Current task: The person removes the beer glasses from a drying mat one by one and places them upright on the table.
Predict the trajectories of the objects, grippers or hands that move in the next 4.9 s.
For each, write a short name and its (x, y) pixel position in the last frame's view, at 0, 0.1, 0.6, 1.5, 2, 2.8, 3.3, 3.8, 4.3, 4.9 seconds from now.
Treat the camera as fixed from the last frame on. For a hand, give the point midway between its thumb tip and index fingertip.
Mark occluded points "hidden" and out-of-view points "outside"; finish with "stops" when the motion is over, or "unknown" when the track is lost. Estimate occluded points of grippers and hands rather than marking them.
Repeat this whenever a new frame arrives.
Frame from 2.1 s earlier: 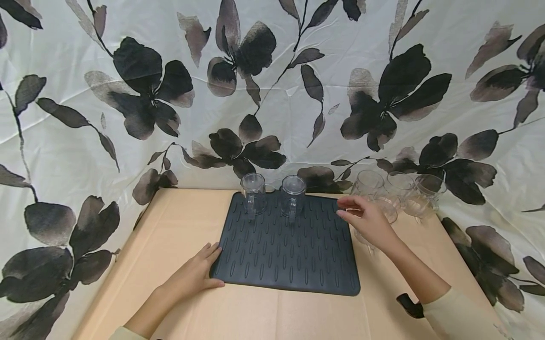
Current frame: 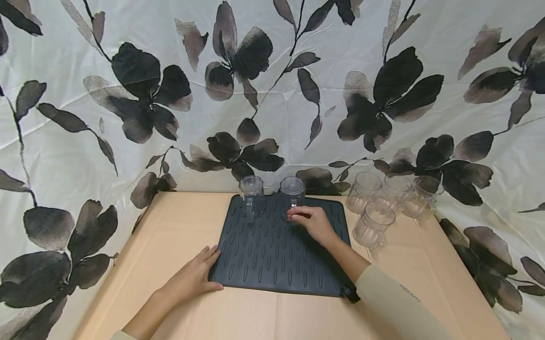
clear beer mug with handle: (292, 196) (294, 194) (304, 187) (325, 180) (337, 174) (349, 169) (347, 167) (345, 168) (340, 166) (336, 159)
right hand: (288, 216) (290, 214) (300, 207) (324, 206) (339, 203) (351, 197) (351, 194) (350, 196) (349, 193) (370, 184)

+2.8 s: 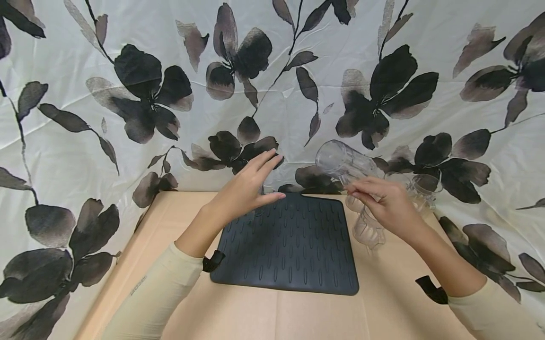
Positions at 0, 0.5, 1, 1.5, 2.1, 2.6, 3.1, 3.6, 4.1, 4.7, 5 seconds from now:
clear beer mug with handle: (347, 165) (345, 163) (343, 165) (338, 162) (334, 156) (329, 159) (325, 160) (341, 160) (381, 163) (412, 175) (420, 183)
left hand: (281, 176) (313, 165) (327, 169) (323, 167) (314, 168) (309, 176) (304, 181) (297, 184) (280, 195) (263, 214) (251, 227)
right hand: (349, 193) (349, 190) (348, 192) (347, 188) (368, 179) (353, 178) (346, 181) (365, 183) (404, 186) (433, 198) (441, 206)

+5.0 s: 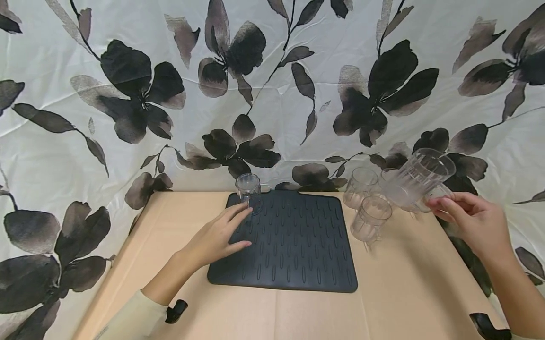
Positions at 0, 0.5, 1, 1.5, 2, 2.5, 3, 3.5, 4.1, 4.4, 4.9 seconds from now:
clear beer mug with handle: (418, 179) (424, 190) (427, 204) (414, 218) (405, 218) stops
left hand: (248, 227) (233, 246) (227, 262) (222, 269) stops
right hand: (439, 202) (446, 214) (447, 226) (431, 237) (419, 238) (412, 242) (412, 242) (413, 241) (428, 228) (421, 210) (366, 196)

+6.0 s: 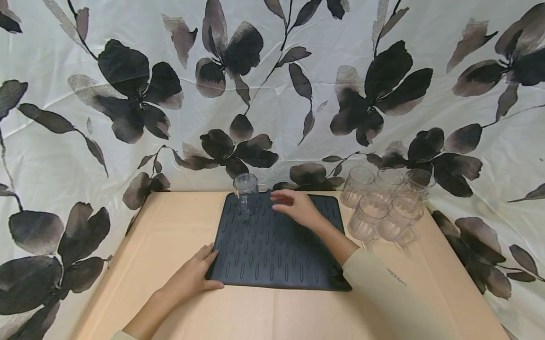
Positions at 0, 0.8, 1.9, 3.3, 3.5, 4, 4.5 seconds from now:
clear beer mug with handle: (247, 195) (247, 195) (252, 187) (293, 171) (304, 169) (322, 173) (329, 176)
left hand: (217, 270) (217, 270) (215, 271) (215, 271) (216, 266) (237, 231) (267, 198)
right hand: (270, 202) (236, 210) (240, 206) (287, 195) (298, 194) (318, 202) (327, 208)

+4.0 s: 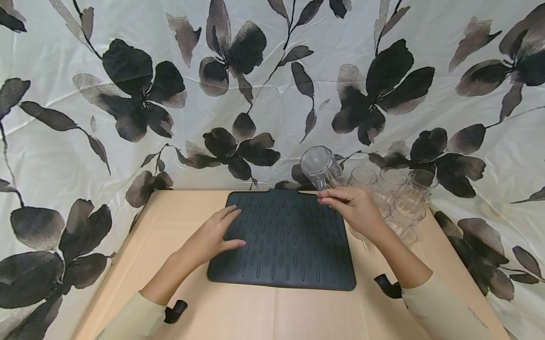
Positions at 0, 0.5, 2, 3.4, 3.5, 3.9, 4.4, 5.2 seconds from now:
clear beer mug with handle: (324, 171) (331, 175) (332, 172) (315, 172) (316, 172) (322, 172) (359, 172) (424, 165)
left hand: (240, 228) (270, 196) (313, 181) (294, 192) (295, 193) (293, 193) (268, 198) (242, 238)
right hand: (320, 200) (330, 205) (335, 203) (338, 187) (339, 188) (346, 190) (381, 190) (446, 187)

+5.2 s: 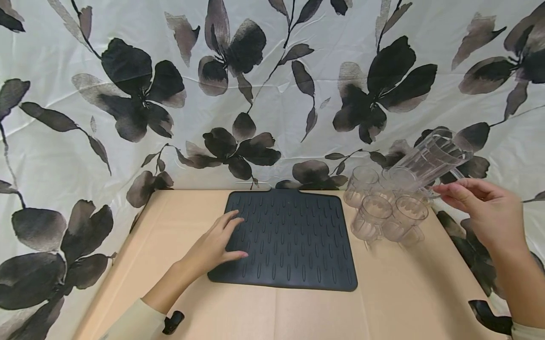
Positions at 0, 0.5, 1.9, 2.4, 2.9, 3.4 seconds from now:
clear beer mug with handle: (427, 164) (455, 161) (449, 213) (438, 219) stops
left hand: (242, 239) (233, 257) (220, 269) stops
right hand: (449, 187) (475, 185) (466, 233) (454, 238) (449, 241) (447, 242)

